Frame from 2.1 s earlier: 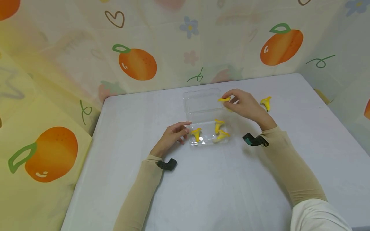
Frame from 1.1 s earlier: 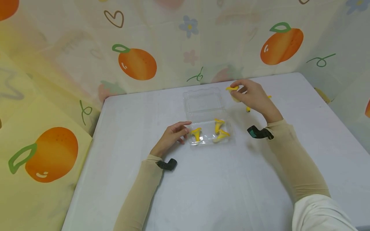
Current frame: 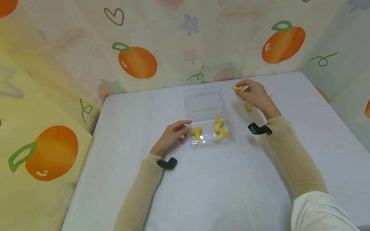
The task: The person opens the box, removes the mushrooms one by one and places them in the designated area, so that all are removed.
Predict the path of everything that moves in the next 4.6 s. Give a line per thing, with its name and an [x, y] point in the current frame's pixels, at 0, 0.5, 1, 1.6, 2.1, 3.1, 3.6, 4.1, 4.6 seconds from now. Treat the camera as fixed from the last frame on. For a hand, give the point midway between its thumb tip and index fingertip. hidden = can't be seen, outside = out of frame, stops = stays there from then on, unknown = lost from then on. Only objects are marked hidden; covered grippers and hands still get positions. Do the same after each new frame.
pale yellow toy mushroom: [238, 92] [238, 94] [238, 97] [236, 99] [235, 101] [235, 104] stops
right hand: [232, 90] [232, 92] [232, 94] [230, 96] [230, 98] [230, 101] stops

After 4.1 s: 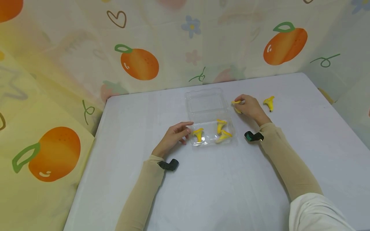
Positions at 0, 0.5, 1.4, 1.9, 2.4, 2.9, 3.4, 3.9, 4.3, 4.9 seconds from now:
right hand: [231, 103] [231, 104] [233, 101] [233, 97] [230, 95] [222, 93] [215, 95] [208, 100] [203, 107] [200, 112]

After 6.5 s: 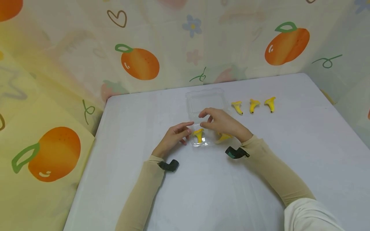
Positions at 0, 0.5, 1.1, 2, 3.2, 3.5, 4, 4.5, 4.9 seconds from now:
right hand: [197, 121] [196, 124] [194, 128] [193, 133] [192, 135] [193, 135] [193, 131] [194, 129] [195, 128]

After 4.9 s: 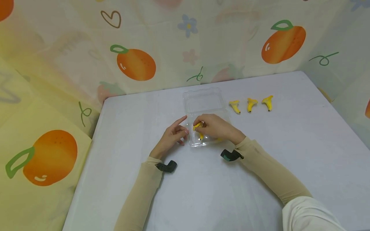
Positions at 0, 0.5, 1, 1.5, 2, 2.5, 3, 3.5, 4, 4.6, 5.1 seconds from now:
bright yellow toy mushroom: [199, 130] [201, 127] [203, 125] [209, 121] [213, 117] [219, 112] [223, 109] [229, 105] [237, 102] [241, 102] [243, 104]
right hand: [192, 128] [193, 126] [195, 124] [201, 119] [206, 114] [212, 110] [216, 107] [223, 102] [231, 99] [235, 99] [235, 101]

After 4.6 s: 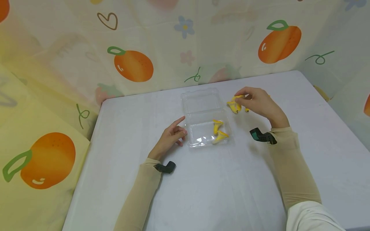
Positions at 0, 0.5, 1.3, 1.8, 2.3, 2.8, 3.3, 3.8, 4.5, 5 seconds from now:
bright yellow toy mushroom: [238, 102] [240, 103] [241, 108] [240, 112] [240, 115] [240, 117] [239, 119] stops
right hand: [232, 99] [233, 101] [233, 106] [233, 110] [233, 114] [233, 115] [233, 116] [234, 118] [233, 117] [235, 115]

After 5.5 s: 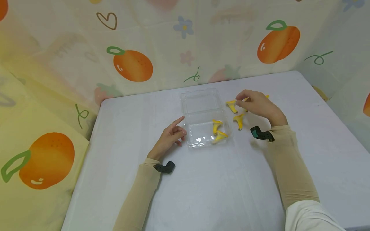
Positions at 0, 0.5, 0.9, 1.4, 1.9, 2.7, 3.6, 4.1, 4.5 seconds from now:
right hand: [232, 102] [232, 94] [230, 93] [229, 94] [224, 97] [217, 102] [210, 111] [207, 116] [205, 121]

